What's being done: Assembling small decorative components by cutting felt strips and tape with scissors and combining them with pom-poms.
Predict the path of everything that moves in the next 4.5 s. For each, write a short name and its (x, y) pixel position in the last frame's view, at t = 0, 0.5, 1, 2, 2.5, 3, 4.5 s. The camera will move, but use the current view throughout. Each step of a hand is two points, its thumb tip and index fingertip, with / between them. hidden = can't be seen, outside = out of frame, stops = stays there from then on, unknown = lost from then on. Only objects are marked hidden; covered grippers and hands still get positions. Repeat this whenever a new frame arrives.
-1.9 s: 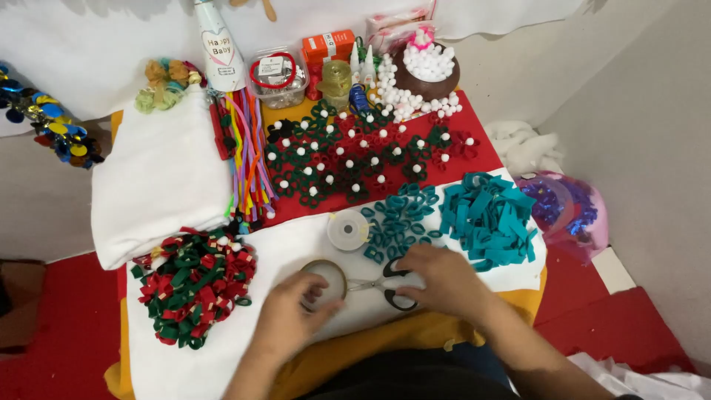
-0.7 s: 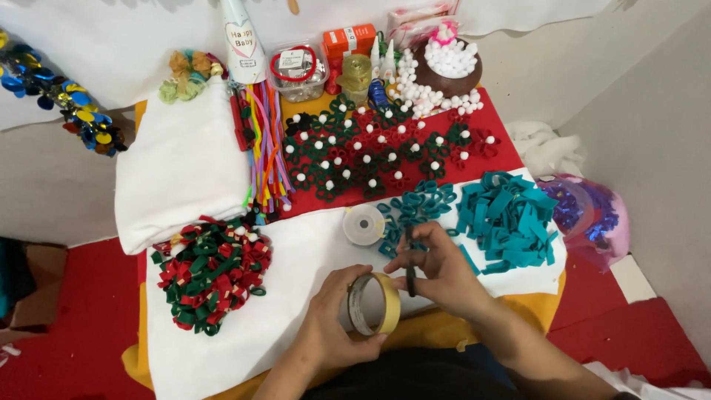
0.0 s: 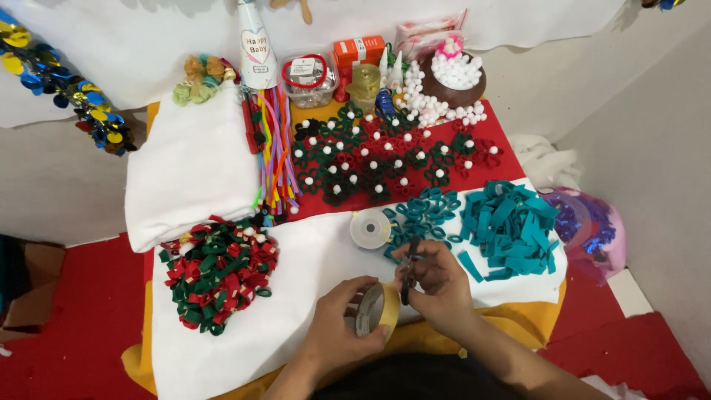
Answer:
roll of yellow tape: (378, 312) (346, 291) (328, 284) (338, 304) (341, 304) (338, 298) (343, 303)
black-handled scissors: (408, 272) (416, 262) (405, 287) (389, 303) stops
left hand: (384, 330)/(378, 283) (356, 304)/(355, 266) (339, 289)/(327, 272) (353, 310)/(332, 304) (356, 311)/(336, 306) (339, 292)/(334, 305) (357, 304)/(337, 310)
right hand: (395, 284)/(407, 254) (393, 287)/(417, 240) (398, 318)/(418, 291) (383, 332)/(398, 305) (384, 316)/(394, 316) (387, 336)/(407, 310) (385, 310)/(395, 322)

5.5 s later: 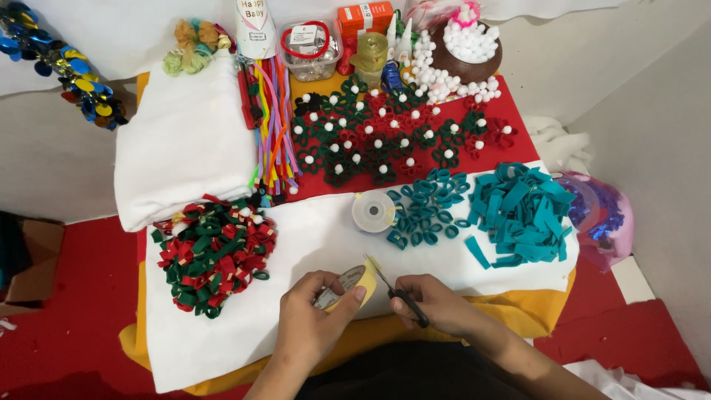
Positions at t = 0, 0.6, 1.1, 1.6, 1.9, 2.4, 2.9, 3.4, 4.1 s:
roll of yellow tape: (347, 289) (346, 288) (346, 288) (329, 273) (332, 282) stops
black-handled scissors: (398, 293) (397, 295) (397, 293) (404, 295) (402, 310) (394, 322) (394, 309) (397, 302) (400, 300)
small piece of yellow tape: hidden hidden hidden (380, 268) (372, 294) (365, 310) (360, 266) (367, 266) (370, 266)
left hand: (359, 290)/(340, 297) (359, 290)/(340, 295) (356, 290)/(336, 297) (353, 284)/(323, 277) (344, 273)/(347, 267) (359, 305)/(359, 305) (349, 274)/(354, 270) (359, 275)/(364, 270) (362, 276)/(366, 273)
right hand: (389, 301)/(402, 312) (388, 305)/(404, 311) (387, 303)/(406, 309) (395, 306)/(411, 306) (395, 345)/(417, 315) (392, 364)/(410, 321) (384, 328)/(395, 324) (393, 318)/(401, 319) (397, 318)/(402, 317)

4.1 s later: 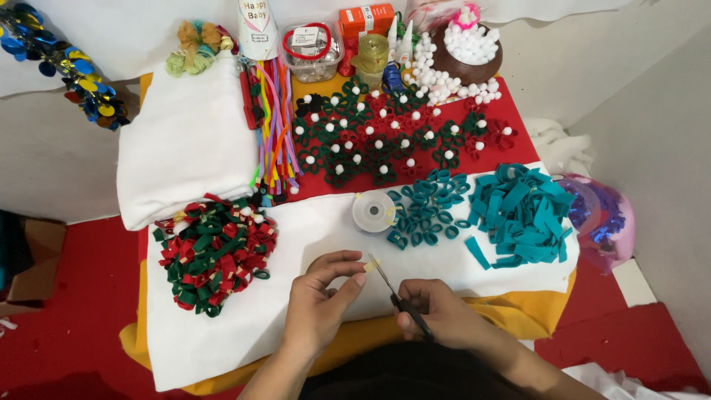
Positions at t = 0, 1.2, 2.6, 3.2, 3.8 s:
black-handled scissors: (400, 300) (397, 277) (407, 262) (421, 274) (407, 280)
small piece of yellow tape: (370, 266) (338, 232) (379, 195) (350, 196) (357, 221)
left hand: (362, 276)/(366, 273) (339, 259)/(335, 235) (367, 237)/(379, 199) (344, 243)/(347, 199) (361, 268)/(354, 226)
right hand: (397, 317)/(402, 317) (386, 300)/(412, 284) (422, 284)/(417, 254) (428, 295)/(419, 256) (415, 297)/(420, 255)

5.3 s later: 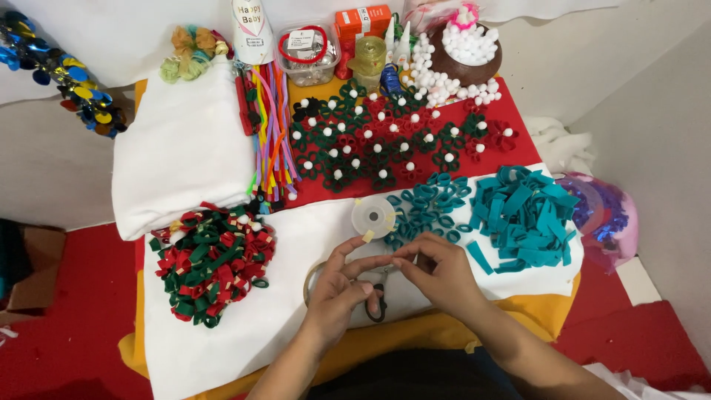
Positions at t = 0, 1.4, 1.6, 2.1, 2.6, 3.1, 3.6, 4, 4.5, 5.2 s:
black-handled scissors: (381, 287) (381, 287) (392, 278) (403, 282) (408, 301) (411, 299) (409, 296) (402, 303) stops
small piece of yellow tape: (368, 237) (348, 241) (352, 243) (356, 253) (379, 259) (380, 259) (340, 236) (351, 236) (324, 203) (324, 200)
left hand: (370, 284)/(365, 241) (348, 276)/(345, 248) (351, 275)/(349, 249) (347, 276)/(351, 257) (367, 285)/(373, 263) (369, 287)/(375, 263) (354, 272)/(340, 240) (365, 278)/(349, 237) (350, 225)/(325, 203) (355, 220)/(325, 201)
right hand: (396, 261)/(394, 257) (417, 275)/(417, 260) (394, 306)/(413, 267) (408, 301)/(418, 275) (397, 320)/(407, 312) (397, 322)/(416, 312) (394, 328)/(428, 296) (393, 330)/(412, 291) (393, 332)/(412, 294) (393, 336)/(414, 297)

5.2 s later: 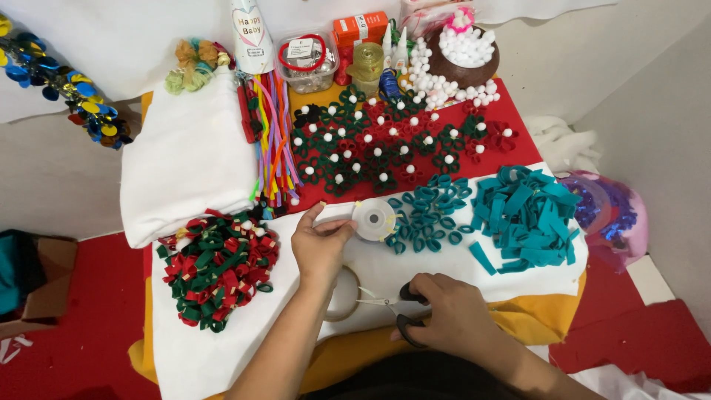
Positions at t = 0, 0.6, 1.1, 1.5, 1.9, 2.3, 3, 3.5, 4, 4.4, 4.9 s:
black-handled scissors: (398, 306) (415, 292) (444, 269) (446, 276) (427, 291) (428, 286) (410, 299) (404, 300) (403, 301) (406, 292) (425, 291)
small piece of yellow tape: (322, 202) (344, 224) (406, 271) (414, 282) (402, 298) (380, 266) (349, 219) (347, 213) (352, 216) stops
left hand: (353, 222)/(323, 204) (328, 233)/(335, 226) (387, 281)/(403, 270) (390, 281)/(397, 262) (400, 296)/(397, 297) (362, 258)/(364, 257) (343, 220)/(346, 216) (346, 212)/(344, 209) (352, 214)/(349, 211) stops
right hand: (393, 335)/(413, 297) (401, 315)/(418, 296) (412, 280)/(425, 260) (414, 284)/(434, 266) (400, 300)/(424, 284) (401, 291)/(429, 279) (397, 326)/(426, 303) (391, 331)/(413, 308) (390, 333)/(413, 310) (396, 324)/(413, 294) (433, 305)/(435, 280)

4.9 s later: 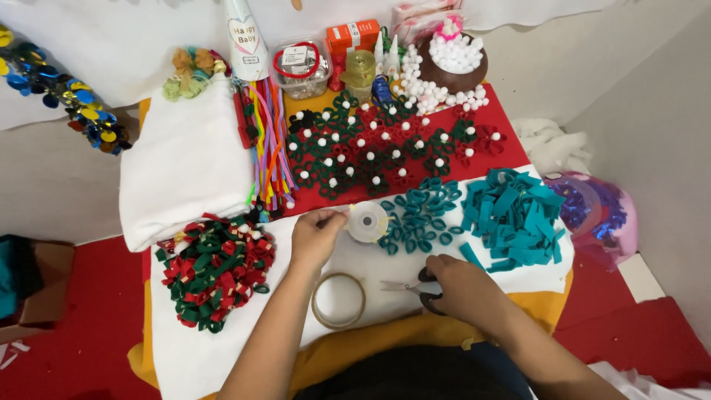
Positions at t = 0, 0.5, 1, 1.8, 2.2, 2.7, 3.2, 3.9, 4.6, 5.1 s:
black-handled scissors: (418, 289) (404, 292) (407, 265) (407, 259) stops
teal felt strip: hidden hidden hidden (498, 177) (499, 176) (501, 170) (387, 267) (394, 292) stops
left hand: (345, 213)/(345, 218) (319, 211)/(330, 218) (318, 218)/(329, 220) (322, 225)/(329, 225) (317, 226)/(323, 223) (330, 229)/(332, 225) (388, 266)/(391, 288) (386, 299)/(370, 313) (386, 289)/(381, 308) (391, 292)/(392, 303)
right hand: (426, 304)/(428, 279) (420, 309)/(411, 270) (416, 274)/(418, 255) (495, 210)/(492, 198) (496, 207)/(492, 201) (521, 171)/(522, 169) (398, 280)/(403, 280) (395, 290)/(395, 281) (407, 279)/(398, 273) (395, 290)/(392, 281)

